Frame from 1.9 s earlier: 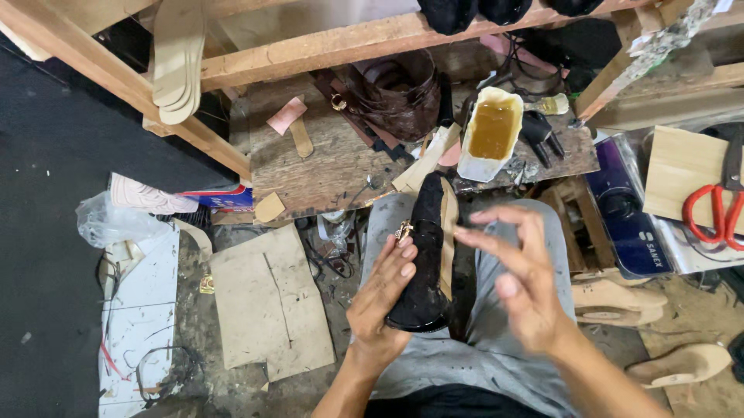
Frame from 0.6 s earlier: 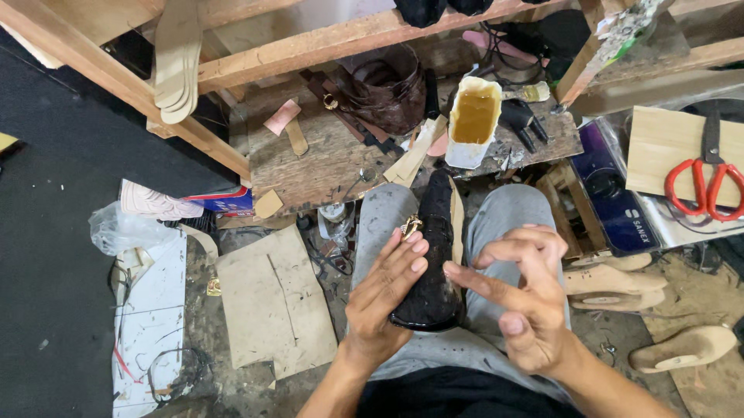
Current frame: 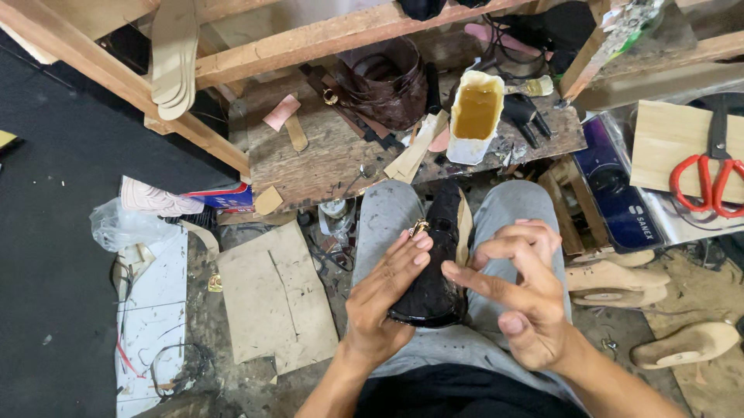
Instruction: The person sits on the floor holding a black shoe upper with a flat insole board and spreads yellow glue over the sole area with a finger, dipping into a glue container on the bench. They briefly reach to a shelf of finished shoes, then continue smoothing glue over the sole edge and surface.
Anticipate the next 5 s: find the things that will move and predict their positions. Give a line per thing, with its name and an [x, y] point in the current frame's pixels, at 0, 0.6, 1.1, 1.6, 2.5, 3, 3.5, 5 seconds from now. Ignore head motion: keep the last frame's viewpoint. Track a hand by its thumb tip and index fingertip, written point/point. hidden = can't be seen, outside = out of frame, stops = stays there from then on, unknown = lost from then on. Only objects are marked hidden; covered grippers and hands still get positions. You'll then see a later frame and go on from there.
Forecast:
black lace shoe on a wooden last: [439, 260] [435, 284] [436, 299] [437, 304] [441, 314] [436, 318] stops
left hand: [421, 291]/[426, 254] [431, 313]/[425, 252] [444, 331]/[425, 258] [445, 334]/[429, 262] [412, 286]/[410, 262] [402, 274]/[412, 254] [402, 267]/[418, 250] [403, 267]/[425, 252]
right hand: [503, 318]/[453, 269] [494, 322]/[456, 267] [498, 317]/[450, 269] [489, 330]/[448, 279] [467, 297]/[441, 246] [459, 291]/[439, 249] [471, 297]/[437, 257] [465, 301]/[443, 269]

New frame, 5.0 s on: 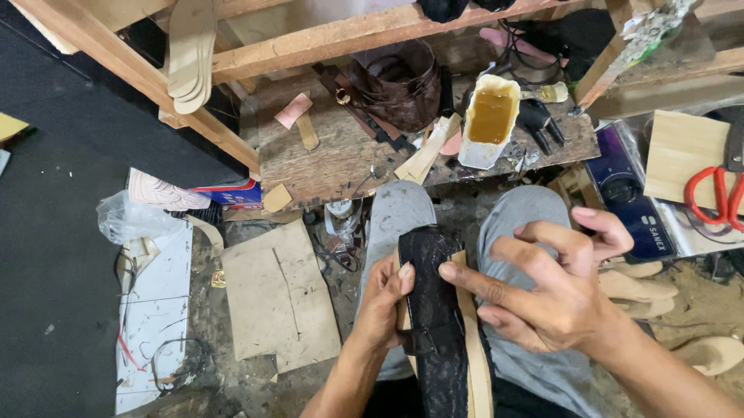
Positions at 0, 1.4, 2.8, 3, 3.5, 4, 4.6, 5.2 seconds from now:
black lace shoe on a wooden last: [441, 325] [439, 327] [413, 317] [409, 318] [422, 316] [415, 311] stops
left hand: [412, 270]/[434, 255] [410, 279]/[426, 262] [371, 268]/[420, 244] [365, 267]/[420, 247] [379, 256]/[428, 247] [381, 278]/[407, 264] [384, 274]/[401, 238] [396, 272]/[407, 232]
right hand: [476, 306]/[454, 272] [479, 289]/[460, 254] [538, 241]/[547, 211] [535, 239]/[542, 212] [529, 236]/[535, 210] [489, 163]/[502, 138] [501, 236]/[477, 215] [477, 303]/[451, 237]

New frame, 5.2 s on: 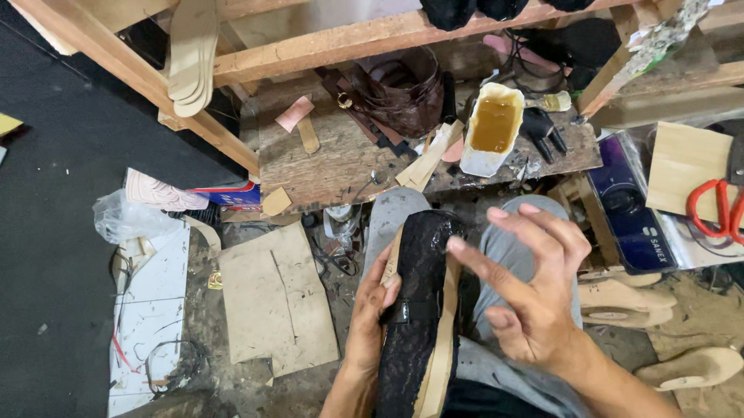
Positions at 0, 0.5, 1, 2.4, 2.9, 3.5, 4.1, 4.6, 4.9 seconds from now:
black lace shoe on a wooden last: [420, 318] [420, 320] [420, 322] [416, 323] [415, 323] [416, 325] [420, 323] [400, 306] [409, 305]
left hand: [396, 280]/[408, 239] [396, 280]/[411, 237] [393, 283]/[408, 241] [386, 280]/[403, 246] [390, 277]/[407, 242] [385, 282]/[404, 251] [394, 285]/[412, 245] [364, 268]/[409, 258] [374, 275]/[415, 255]
right hand: [480, 316]/[453, 246] [471, 299]/[455, 246] [467, 311]/[450, 262] [460, 333]/[440, 293] [452, 333]/[436, 295] [465, 319]/[443, 285] [462, 288]/[450, 259] [497, 191]/[490, 168] [475, 159]/[495, 141]

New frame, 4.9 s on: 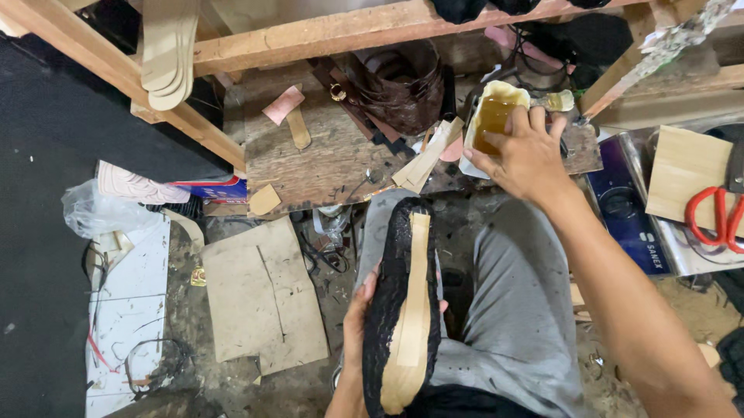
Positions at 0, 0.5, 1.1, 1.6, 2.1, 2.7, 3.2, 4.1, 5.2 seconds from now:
black lace shoe on a wooden last: [402, 307] [416, 306] [420, 316] [415, 314] [413, 312] [407, 309] [409, 309] [409, 309] [399, 297]
left hand: [367, 277]/[409, 255] [382, 288]/[398, 241] [388, 299]/[396, 238] [372, 292]/[389, 240] [374, 291]/[388, 240] [374, 287]/[385, 237] [376, 286]/[384, 234] [378, 290]/[384, 240] [361, 270]/[406, 253]
right hand: [472, 155]/[492, 136] [508, 317]/[466, 263] [472, 336]/[450, 271] [453, 328]/[439, 280] [453, 331]/[436, 284] [441, 364]/[427, 317] [440, 369]/[428, 325] [445, 353]/[429, 312] [484, 278]/[462, 256]

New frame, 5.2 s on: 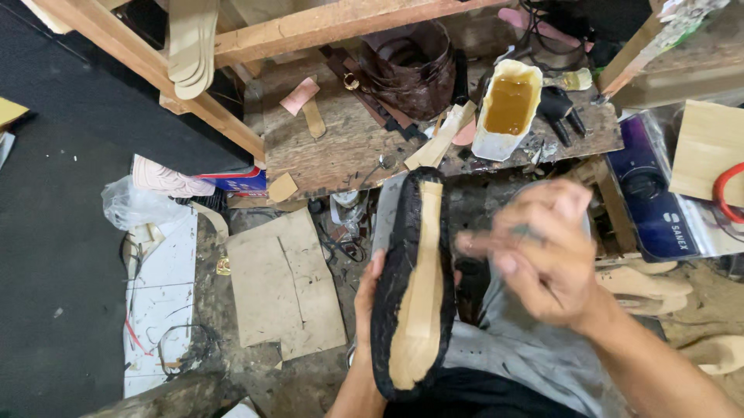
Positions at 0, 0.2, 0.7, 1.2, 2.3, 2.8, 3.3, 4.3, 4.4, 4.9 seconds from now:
black lace shoe on a wooden last: [414, 282] [414, 276] [414, 269] [427, 263] [422, 261] [422, 260] [420, 256] [421, 253] [426, 252] [434, 257]
left hand: [376, 255]/[421, 239] [376, 261]/[430, 243] [376, 262]/[428, 232] [395, 276]/[405, 219] [392, 262]/[405, 215] [392, 260]/[405, 217] [391, 255]/[394, 219] [386, 264]/[391, 211] [394, 265]/[396, 211] [400, 268]/[405, 212]
right hand: [497, 258]/[473, 236] [511, 136]/[513, 111] [502, 150]/[513, 163] [464, 312]/[446, 248] [453, 339]/[438, 284] [449, 352]/[429, 298] [439, 354]/[429, 307] [505, 277]/[469, 245] [480, 334]/[449, 273] [467, 350]/[443, 287]

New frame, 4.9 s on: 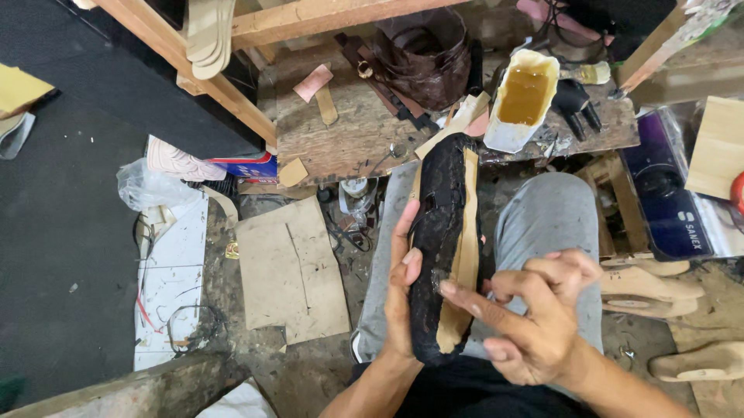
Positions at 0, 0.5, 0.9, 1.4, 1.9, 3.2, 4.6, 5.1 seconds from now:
black lace shoe on a wooden last: [444, 247] [448, 250] [450, 251] [448, 251] [447, 254] [444, 258] [411, 257] [433, 248]
left hand: [410, 256]/[417, 202] [417, 255]/[424, 203] [416, 254]/[425, 205] [415, 254]/[426, 205] [413, 252]/[422, 209] [417, 273]/[419, 214] [454, 295]/[375, 230] [471, 283]/[411, 244]
right hand: [475, 339]/[452, 277] [475, 345]/[452, 295] [476, 342]/[453, 293] [473, 363]/[445, 311] [465, 374]/[444, 329] [472, 302]/[455, 273] [513, 139]/[531, 113] [552, 216]/[513, 201]

